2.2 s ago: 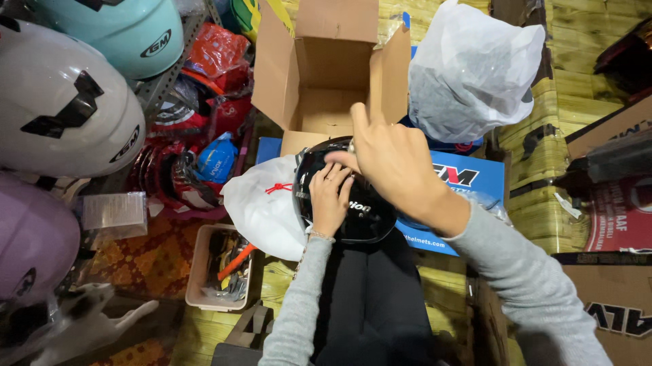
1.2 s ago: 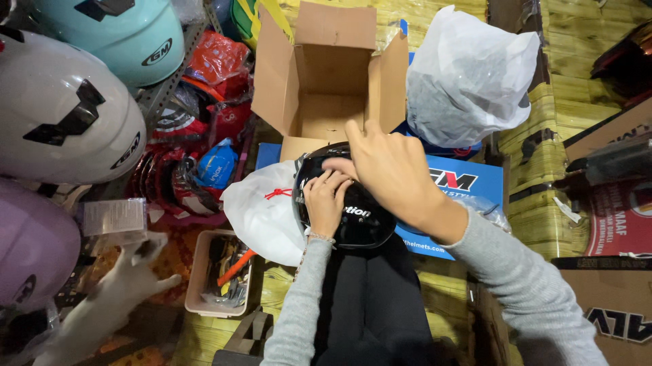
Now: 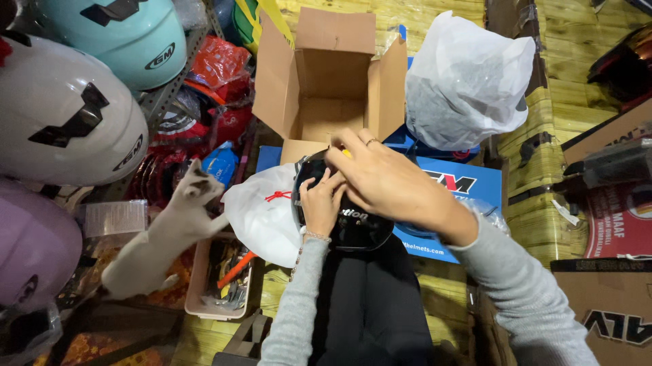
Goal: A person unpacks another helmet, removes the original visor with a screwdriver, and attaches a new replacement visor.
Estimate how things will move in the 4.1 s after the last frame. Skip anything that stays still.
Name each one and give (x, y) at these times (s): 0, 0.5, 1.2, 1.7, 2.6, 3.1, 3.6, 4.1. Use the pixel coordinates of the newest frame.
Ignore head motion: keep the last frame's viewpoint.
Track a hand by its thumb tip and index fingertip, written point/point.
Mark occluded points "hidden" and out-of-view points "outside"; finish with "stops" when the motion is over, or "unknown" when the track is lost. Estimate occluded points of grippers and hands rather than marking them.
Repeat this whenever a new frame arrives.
yellow-capped screwdriver: (345, 155) (348, 151) (351, 147) (350, 146) (343, 151) (448, 134) (472, 164) (487, 183)
clear visor: hidden hidden hidden hidden hidden (428, 199) (421, 196) (441, 202)
left hand: (348, 189)/(348, 185) (350, 189)/(347, 186) (347, 187)/(342, 180) (349, 192)/(345, 181) (349, 194)/(344, 180) (346, 184)/(339, 184) (322, 186)/(330, 178) (368, 202)/(327, 172)
right hand: (353, 190)/(339, 170) (348, 187)/(337, 163) (341, 175)/(336, 152) (341, 171)/(335, 142) (347, 170)/(332, 138) (421, 125)/(425, 124) (418, 180)/(422, 168) (462, 181)/(467, 191)

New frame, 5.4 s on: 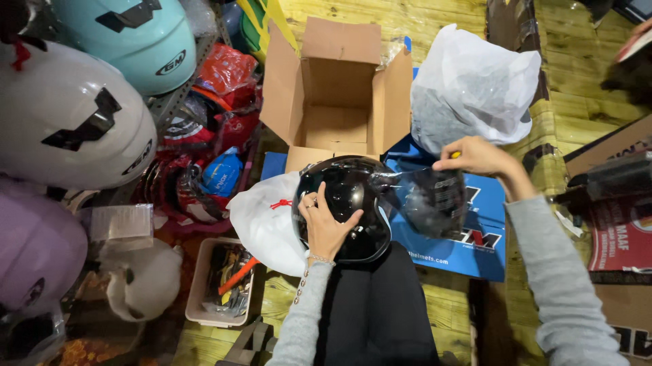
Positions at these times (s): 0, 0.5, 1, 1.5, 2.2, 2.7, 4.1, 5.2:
yellow-capped screwdriver: (455, 156) (422, 169) (420, 169) (416, 176) (413, 164) (455, 150) (368, 175) (400, 180)
tinted visor in plastic wrap: (428, 200) (412, 209) (411, 205) (404, 209) (409, 205) (412, 202) (404, 209) (390, 198)
left hand: (365, 216)/(324, 187) (377, 218)/(332, 187) (379, 217)/(332, 187) (376, 217)/(334, 185) (377, 223)/(333, 191) (374, 223)/(332, 191) (366, 214)/(328, 191) (366, 212)/(326, 187)
right hand: (434, 176)/(444, 174) (402, 190)/(410, 189) (398, 189)/(408, 187) (395, 191)/(406, 192) (392, 184)/(401, 179) (430, 137)/(433, 160) (394, 126)/(385, 164) (400, 186)/(403, 192)

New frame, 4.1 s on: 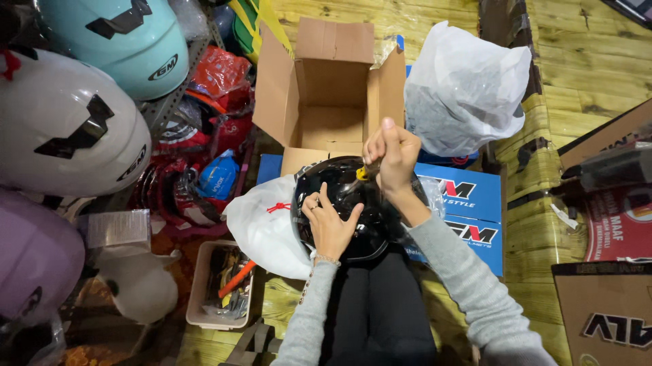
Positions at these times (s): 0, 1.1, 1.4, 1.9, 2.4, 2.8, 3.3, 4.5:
yellow-capped screwdriver: (364, 173) (397, 177) (403, 178) (398, 181) (378, 181) (358, 187) (358, 178) (342, 169)
right hand: (388, 123)/(380, 161) (397, 183)/(400, 189) (380, 195)/(382, 178) (376, 197)/(383, 183) (413, 151)/(402, 189) (367, 159)/(370, 198) (378, 138)/(375, 174) (331, 184)/(339, 159)

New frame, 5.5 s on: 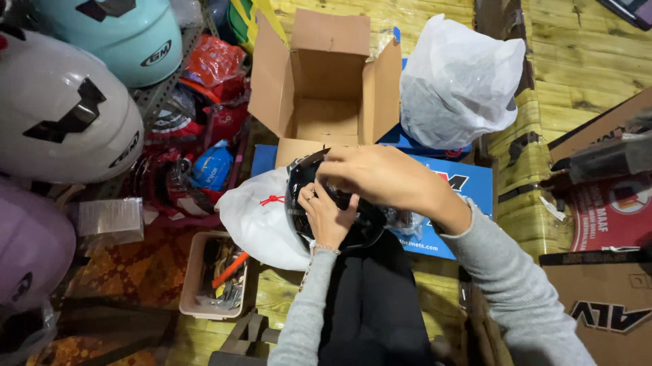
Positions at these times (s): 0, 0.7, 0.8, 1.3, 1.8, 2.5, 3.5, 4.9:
yellow-capped screwdriver: hidden (332, 175) (327, 165) (373, 146) (385, 199) (346, 173) (357, 173) hidden
tinted visor in plastic wrap: (392, 216) (393, 213) (392, 212) (390, 210) (395, 192) (392, 198) (388, 204) (393, 223)
left hand: (359, 203)/(318, 183) (359, 205)/(319, 181) (361, 203)/(324, 186) (358, 204)/(320, 179) (354, 205)/(314, 178) (361, 204)/(322, 180) (359, 203)/(333, 190) (353, 208)/(323, 186)
right hand: (345, 192)/(338, 185) (322, 192)/(316, 186) (316, 183)/(317, 167) (352, 147)/(343, 143) (324, 196)/(325, 188) (337, 187)/(342, 189) (384, 141)/(371, 175) (324, 191)/(321, 185)

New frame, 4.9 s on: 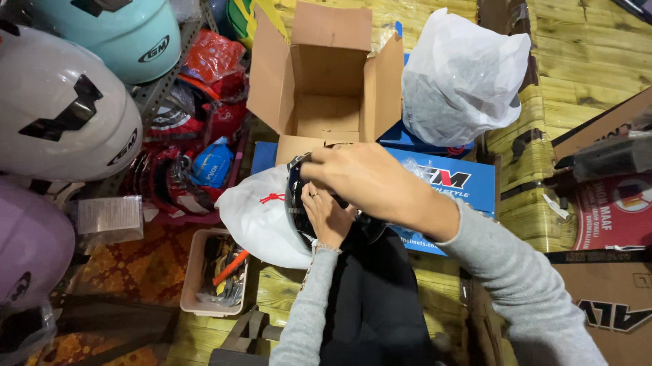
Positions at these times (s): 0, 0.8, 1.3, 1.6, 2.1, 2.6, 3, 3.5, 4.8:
tinted visor in plastic wrap: (395, 222) (409, 173) (410, 172) (411, 171) (412, 173) (411, 171) (399, 222) (398, 224) (410, 173)
right hand: (326, 190)/(323, 184) (313, 163)/(316, 159) (329, 183)/(322, 164) (310, 157)/(340, 154) (328, 165)/(337, 160) (321, 178)/(332, 158) (328, 192)/(323, 178) (326, 193)/(332, 183) (308, 154)/(342, 153)

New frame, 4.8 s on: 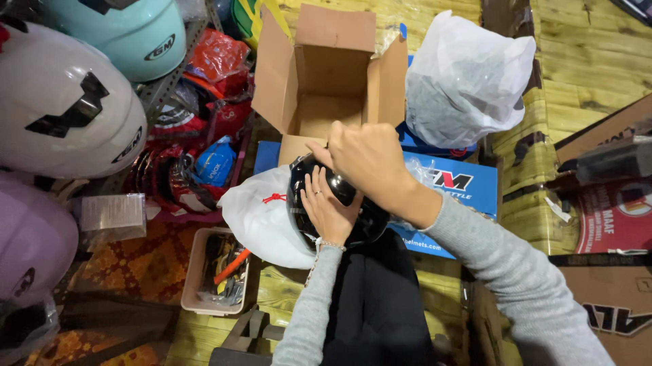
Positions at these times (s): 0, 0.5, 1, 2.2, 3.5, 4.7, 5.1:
tinted visor in plastic wrap: (413, 173) (414, 173) (399, 217) (399, 211) (413, 174) (401, 213) (412, 173)
right hand: (312, 153)/(345, 153) (320, 182)/(325, 157) (331, 180)/(334, 169) (311, 169)/(343, 156) (313, 175)/(340, 151) (324, 178)/(310, 151) (310, 165)/(332, 145)

